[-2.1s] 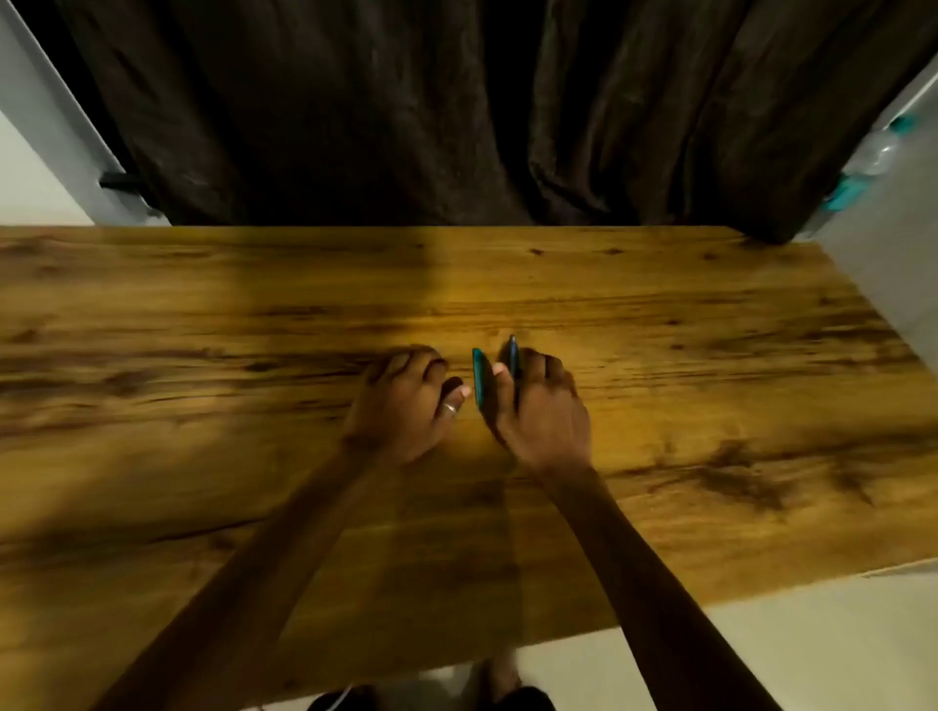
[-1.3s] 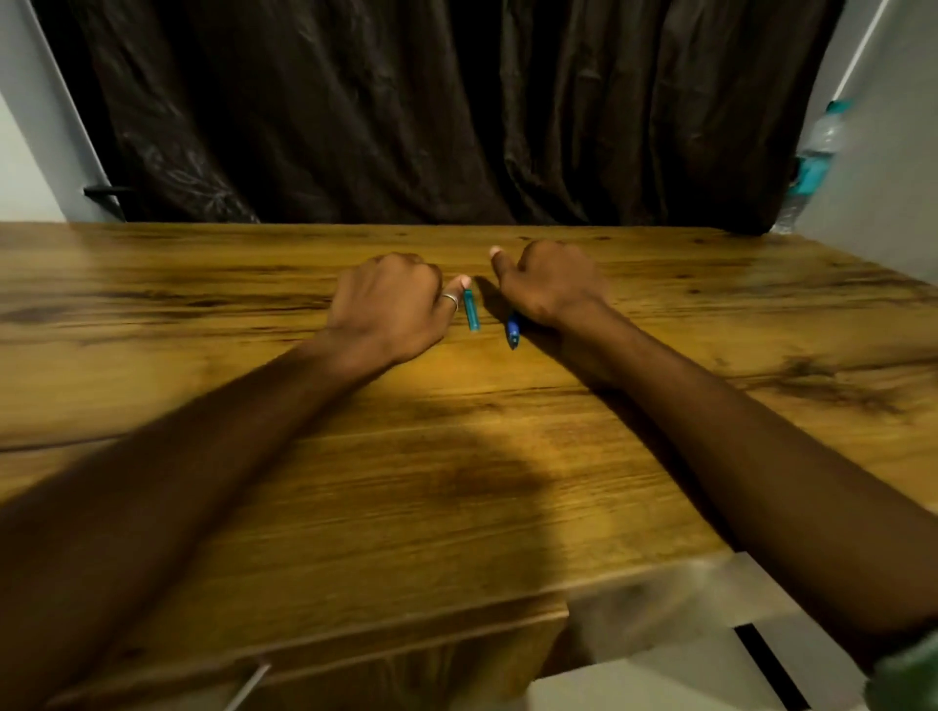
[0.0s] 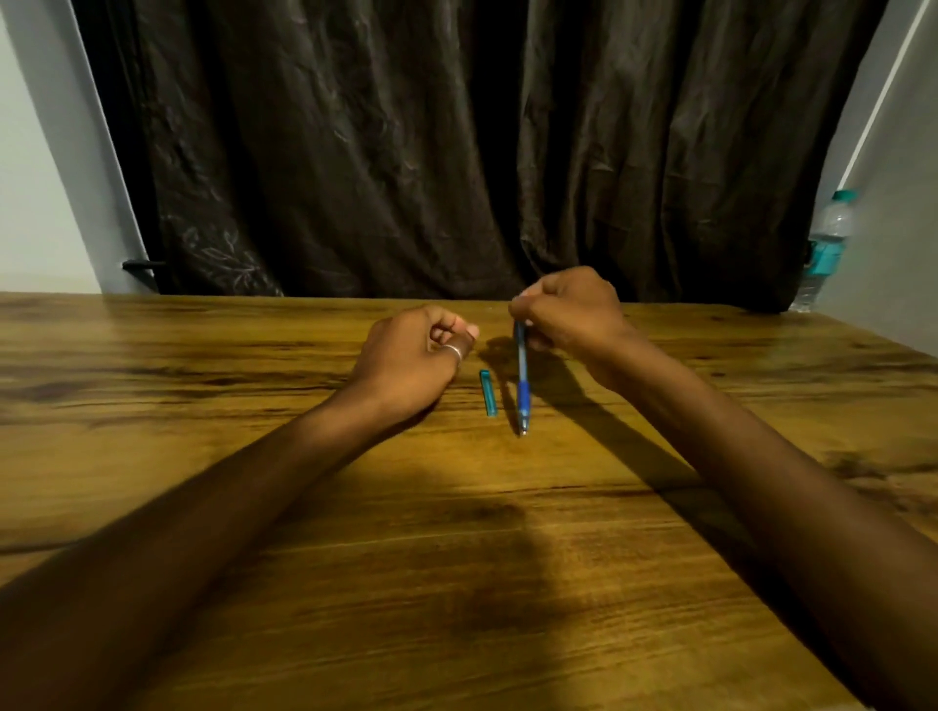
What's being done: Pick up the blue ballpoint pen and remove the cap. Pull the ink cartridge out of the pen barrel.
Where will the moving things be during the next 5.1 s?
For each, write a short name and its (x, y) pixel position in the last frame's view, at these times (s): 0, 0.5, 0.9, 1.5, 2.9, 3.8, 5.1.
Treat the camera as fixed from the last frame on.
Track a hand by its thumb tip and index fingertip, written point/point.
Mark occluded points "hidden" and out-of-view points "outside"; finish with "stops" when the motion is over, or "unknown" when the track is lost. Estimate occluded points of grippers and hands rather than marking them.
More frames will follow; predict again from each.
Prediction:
blue pen (mechanical pencil): (523, 374) (451, 335) (454, 339) (443, 338) (452, 349) (454, 355) (462, 361)
clear pen cap: hidden (496, 310) (498, 318) (522, 385) (523, 394) stops
small white eraser plug: hidden hidden hidden (478, 321) (493, 333) (532, 412) (535, 415)
left hand: (476, 327)/(475, 336) (465, 328)/(475, 330) (471, 335)/(479, 335) (457, 335)/(465, 333) (467, 348)/(473, 350) (470, 354)/(473, 359) (498, 378)/(468, 381)
right hand: (513, 305)/(516, 313) (498, 313)/(491, 307) (502, 323)/(493, 322) (532, 377)/(520, 380) (502, 332)/(498, 337) (539, 412)/(535, 408) (530, 334)/(524, 336)

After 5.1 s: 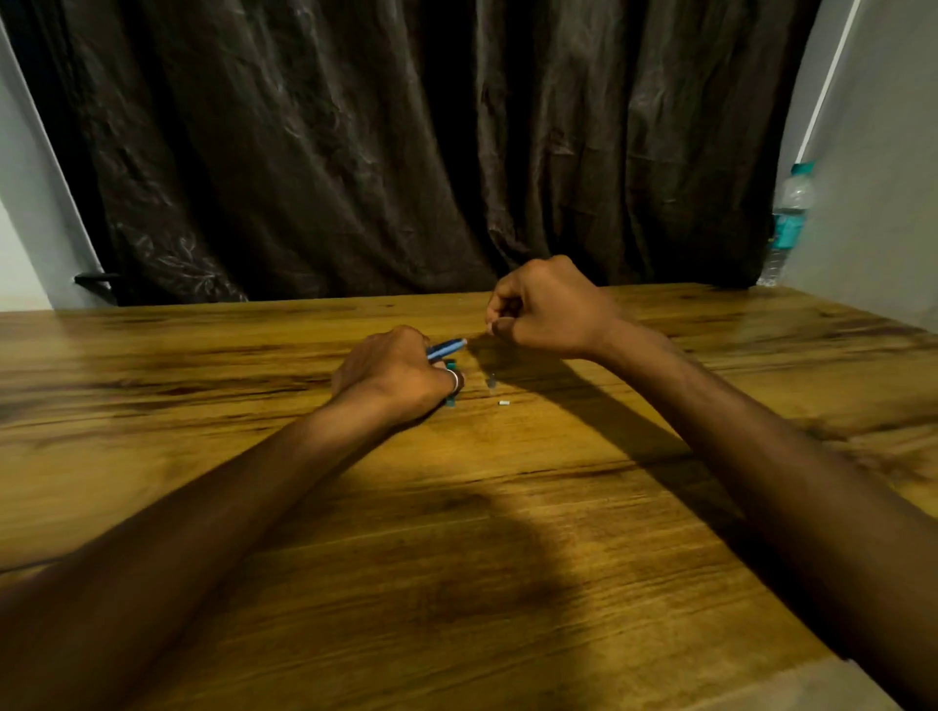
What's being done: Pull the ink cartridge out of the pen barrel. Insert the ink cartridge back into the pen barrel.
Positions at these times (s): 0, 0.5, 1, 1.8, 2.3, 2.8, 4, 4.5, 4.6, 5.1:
blue pen (mechanical pencil): (431, 355) (399, 355) (397, 324) (369, 314) (361, 309) (362, 312) (376, 309) (356, 273) (352, 266) (346, 264)
teal refill tube: (451, 386) (426, 379) (428, 343) (400, 332) (393, 328) (394, 332) (413, 325) (401, 299) (399, 295) (394, 291)
small teal tube cap: (450, 364) (445, 375) (450, 333) (461, 329) (429, 372) stops
left hand: (465, 368)/(436, 374) (430, 374)/(423, 368) (427, 347)/(433, 338) (399, 334)/(406, 327) (393, 329)/(396, 319) (391, 331)/(395, 324) (414, 326)/(414, 326) (402, 288)/(397, 279) (399, 284)/(395, 273) (393, 281)/(389, 272)
right hand: (494, 322)/(489, 325) (483, 326)/(478, 329) (459, 330)/(448, 321) (474, 325)/(464, 307) (443, 369)/(424, 375) (442, 365)/(426, 360) (444, 323)/(432, 311) (437, 330)/(430, 313) (434, 331)/(427, 313) (435, 326)/(426, 306)

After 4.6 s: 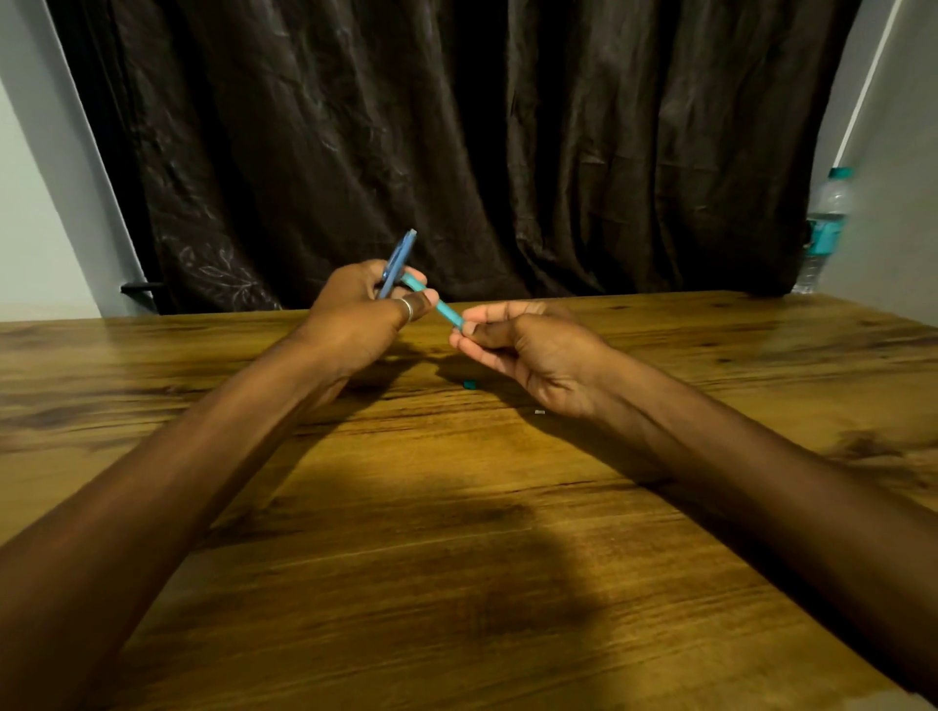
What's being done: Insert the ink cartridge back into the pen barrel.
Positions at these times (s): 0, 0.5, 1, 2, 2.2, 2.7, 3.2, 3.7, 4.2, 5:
blue pen (mechanical pencil): (391, 276) (384, 273) (416, 318) (427, 374) (433, 379) (432, 381) (421, 363) (412, 349) (391, 363) (395, 367)
teal refill tube: (437, 303) (431, 300) (447, 330) (451, 393) (458, 402) (457, 401) (448, 402) stops
thin lead refill: hidden hidden hidden hidden hidden hidden hidden (499, 306) (481, 305) (479, 308)
left hand: (437, 293)/(432, 281) (430, 289)/(426, 281) (445, 340)/(449, 332) (455, 392)/(444, 405) (464, 393)/(456, 401) (462, 399)/(455, 403) (465, 371)/(457, 381) (429, 332)/(452, 328) (427, 329)/(459, 318) (433, 329)/(462, 320)
right hand: (470, 339)/(462, 321) (472, 335)/(462, 315) (481, 329)/(473, 316) (523, 312)/(516, 300) (518, 313)/(514, 301) (513, 315)/(509, 301) (513, 311)/(511, 295) (520, 300)/(516, 281) (513, 294)/(512, 273) (505, 298)/(505, 275)

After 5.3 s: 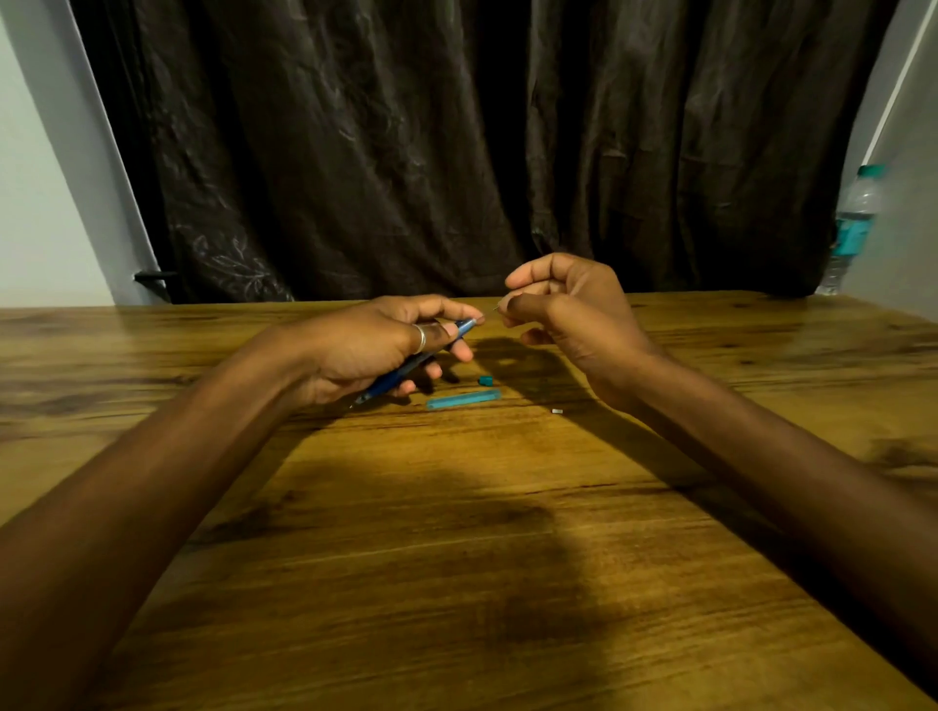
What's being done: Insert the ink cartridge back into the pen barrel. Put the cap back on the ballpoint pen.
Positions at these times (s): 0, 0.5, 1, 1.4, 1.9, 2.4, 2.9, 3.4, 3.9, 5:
blue pen (mechanical pencil): (413, 362) (416, 366) (417, 366) (426, 345) (435, 368) (411, 351) (405, 332) (416, 315) stops
teal refill tube: (463, 399) (463, 399) (463, 399) (463, 399) (472, 400) (450, 377) (445, 352) (464, 329) (464, 329) (464, 341)
small teal tube cap: (485, 381) (485, 381) (485, 381) (485, 381) (485, 381) (483, 381) (489, 349) (486, 320) (489, 319) (487, 338)
left hand: (455, 327)/(484, 317) (461, 331)/(484, 322) (457, 331)/(482, 322) (474, 369)/(467, 362) (473, 401)/(470, 393) (445, 383)/(449, 379) (442, 355)/(446, 355) (458, 334)/(467, 330) (454, 332)/(463, 328) (460, 341)/(464, 338)
right hand: (505, 308)/(506, 285) (486, 323)/(489, 302) (493, 318)/(495, 298) (503, 336)/(498, 323) (501, 351)/(489, 343) (488, 372)/(474, 366) (498, 345)/(486, 349) (497, 322)/(489, 314) (497, 320)/(497, 304) (491, 335)/(497, 305)

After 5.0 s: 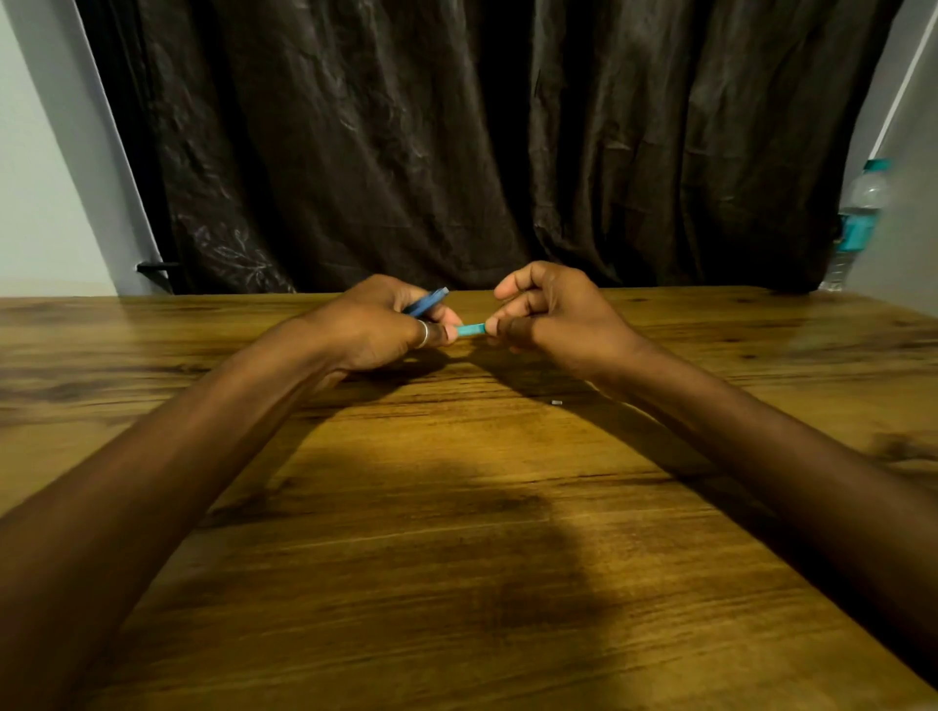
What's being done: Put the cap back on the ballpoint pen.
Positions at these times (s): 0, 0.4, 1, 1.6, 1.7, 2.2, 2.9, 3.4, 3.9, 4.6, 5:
blue pen (mechanical pencil): (415, 309) (419, 313) (433, 324) (439, 328) (440, 315) (438, 306) (472, 297) (477, 307) (479, 309) (475, 320) (474, 319)
teal refill tube: (463, 331) (466, 334) (472, 340) (465, 377) stops
small teal tube cap: (487, 328) (488, 329) (491, 330) (495, 370) stops
small white eraser plug: (557, 402) (557, 402) (557, 402) (557, 402) (557, 402) (558, 404) (517, 292) (508, 293) (507, 299) hidden hidden
left hand: (459, 331)/(464, 328) (462, 336)/(468, 330) (473, 346)/(464, 345) (486, 345)/(453, 348) (482, 328)/(450, 331) (468, 316)/(443, 315) (477, 297)/(478, 290) (478, 314)/(481, 299) (478, 316)/(484, 301) (479, 333)/(482, 316) (475, 332)/(479, 315)
right hand: (491, 325)/(497, 295) (494, 325)/(499, 294) (507, 315)/(519, 291) (517, 313)/(519, 305) (524, 339)/(522, 333) (554, 403)/(539, 395) (527, 287)/(529, 257) (525, 290)/(523, 253) (520, 297)/(521, 262) (513, 316)/(511, 279) (514, 311)/(511, 277)

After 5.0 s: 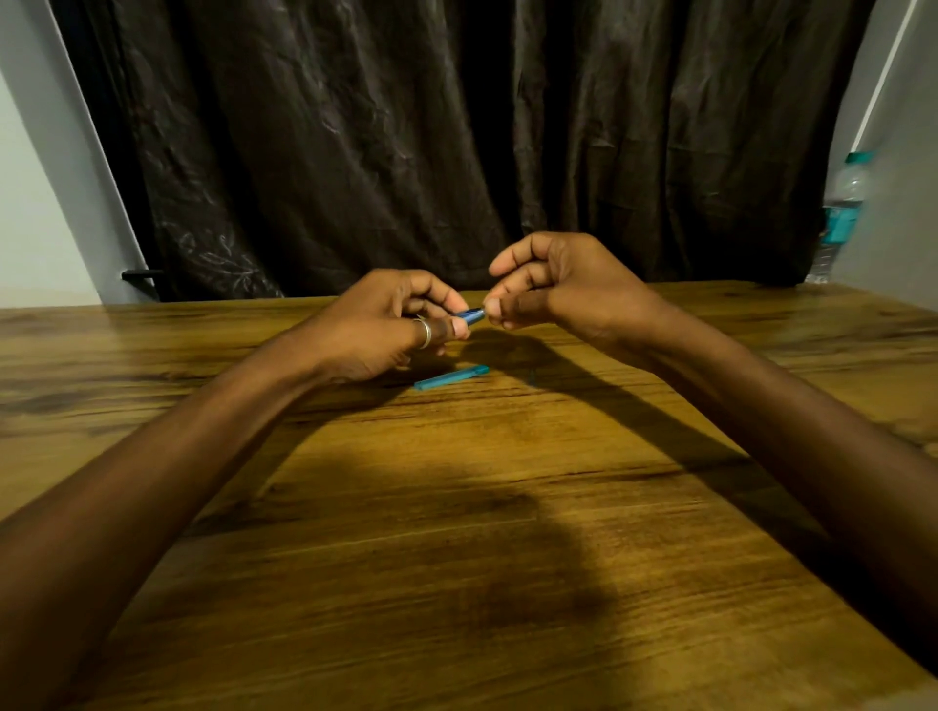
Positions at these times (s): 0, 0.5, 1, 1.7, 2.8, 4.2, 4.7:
clear pen cap: (529, 378) (529, 378) (529, 378) hidden hidden (527, 371) (495, 318)
right hand: (499, 311)/(495, 277) (505, 309)/(500, 278) (505, 303)/(501, 271) (499, 299)/(513, 261) (491, 321)/(497, 283) (531, 362)/(517, 355) (505, 325)/(498, 312)

